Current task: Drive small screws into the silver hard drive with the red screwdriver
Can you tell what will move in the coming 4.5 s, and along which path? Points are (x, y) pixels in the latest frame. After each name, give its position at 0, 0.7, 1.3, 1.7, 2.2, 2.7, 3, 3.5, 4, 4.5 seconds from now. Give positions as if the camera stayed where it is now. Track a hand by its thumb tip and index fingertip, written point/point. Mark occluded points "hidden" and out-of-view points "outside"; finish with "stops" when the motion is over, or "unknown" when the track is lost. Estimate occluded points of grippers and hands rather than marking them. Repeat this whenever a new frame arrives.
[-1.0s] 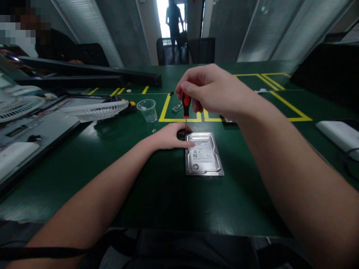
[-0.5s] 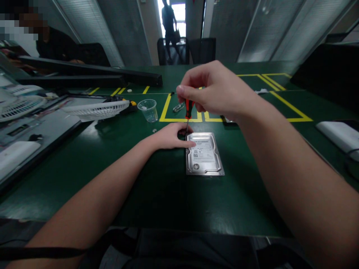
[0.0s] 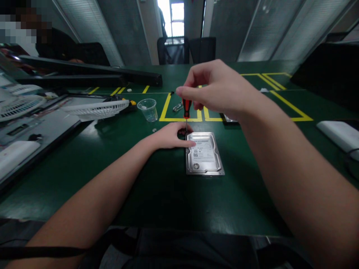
right hand: (178, 92)/(187, 97) (182, 88)/(176, 95) (176, 94)/(181, 99) (180, 85)/(179, 95) (180, 93)/(180, 93) (182, 87)/(177, 93) (178, 93)/(188, 94) (176, 92)/(180, 99) (179, 88)/(177, 98) (175, 99)/(188, 101)

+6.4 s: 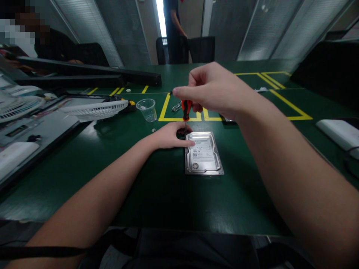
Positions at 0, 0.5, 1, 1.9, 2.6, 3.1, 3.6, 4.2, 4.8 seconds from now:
right hand: (174, 94)/(192, 98) (171, 88)/(180, 103) (179, 86)/(175, 97) (178, 97)/(189, 98) (169, 86)/(183, 104) (172, 85)/(183, 101) (176, 95)/(188, 99) (180, 82)/(180, 96) (178, 93)/(184, 93)

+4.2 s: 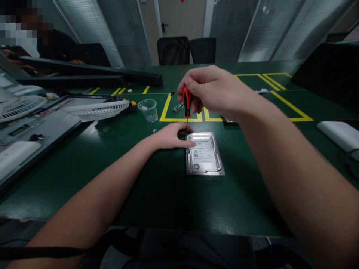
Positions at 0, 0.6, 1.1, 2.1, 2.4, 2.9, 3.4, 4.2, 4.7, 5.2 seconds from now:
right hand: (182, 83)/(183, 97) (180, 94)/(187, 94) (179, 83)/(179, 96) (183, 84)/(181, 97) (179, 87)/(184, 96) (182, 96)/(186, 94) (174, 86)/(179, 103) (181, 93)/(189, 99) (176, 84)/(177, 100) (176, 91)/(187, 98)

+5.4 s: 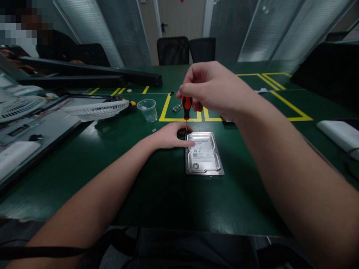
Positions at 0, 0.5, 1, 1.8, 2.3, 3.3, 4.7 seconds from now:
right hand: (180, 92)/(187, 93) (177, 85)/(179, 97) (176, 87)/(185, 95) (178, 82)/(175, 90) (176, 89)/(185, 99) (174, 85)/(178, 102) (173, 93)/(176, 101)

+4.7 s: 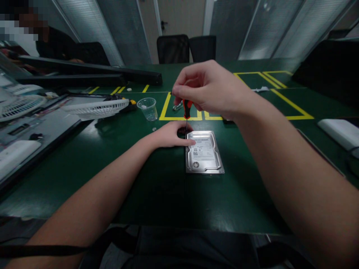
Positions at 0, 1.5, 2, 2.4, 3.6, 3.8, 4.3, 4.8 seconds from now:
right hand: (173, 91)/(176, 100) (172, 84)/(176, 100) (177, 92)/(189, 98) (172, 87)/(181, 101) (176, 94)/(179, 95) (174, 87)/(178, 101) (178, 90)/(172, 94) (176, 102)/(183, 96)

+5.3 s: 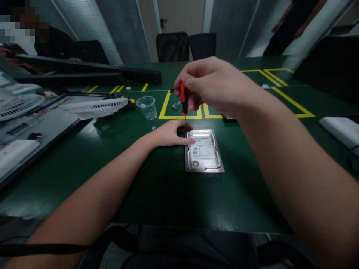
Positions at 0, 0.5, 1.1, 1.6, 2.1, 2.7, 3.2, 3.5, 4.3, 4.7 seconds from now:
right hand: (175, 84)/(178, 93) (177, 86)/(182, 89) (177, 79)/(184, 89) (176, 88)/(181, 90) (175, 87)/(179, 91) (178, 86)/(181, 93) (175, 88)/(179, 96) (174, 87)/(178, 96) (177, 87)/(179, 95) (179, 92)/(188, 93)

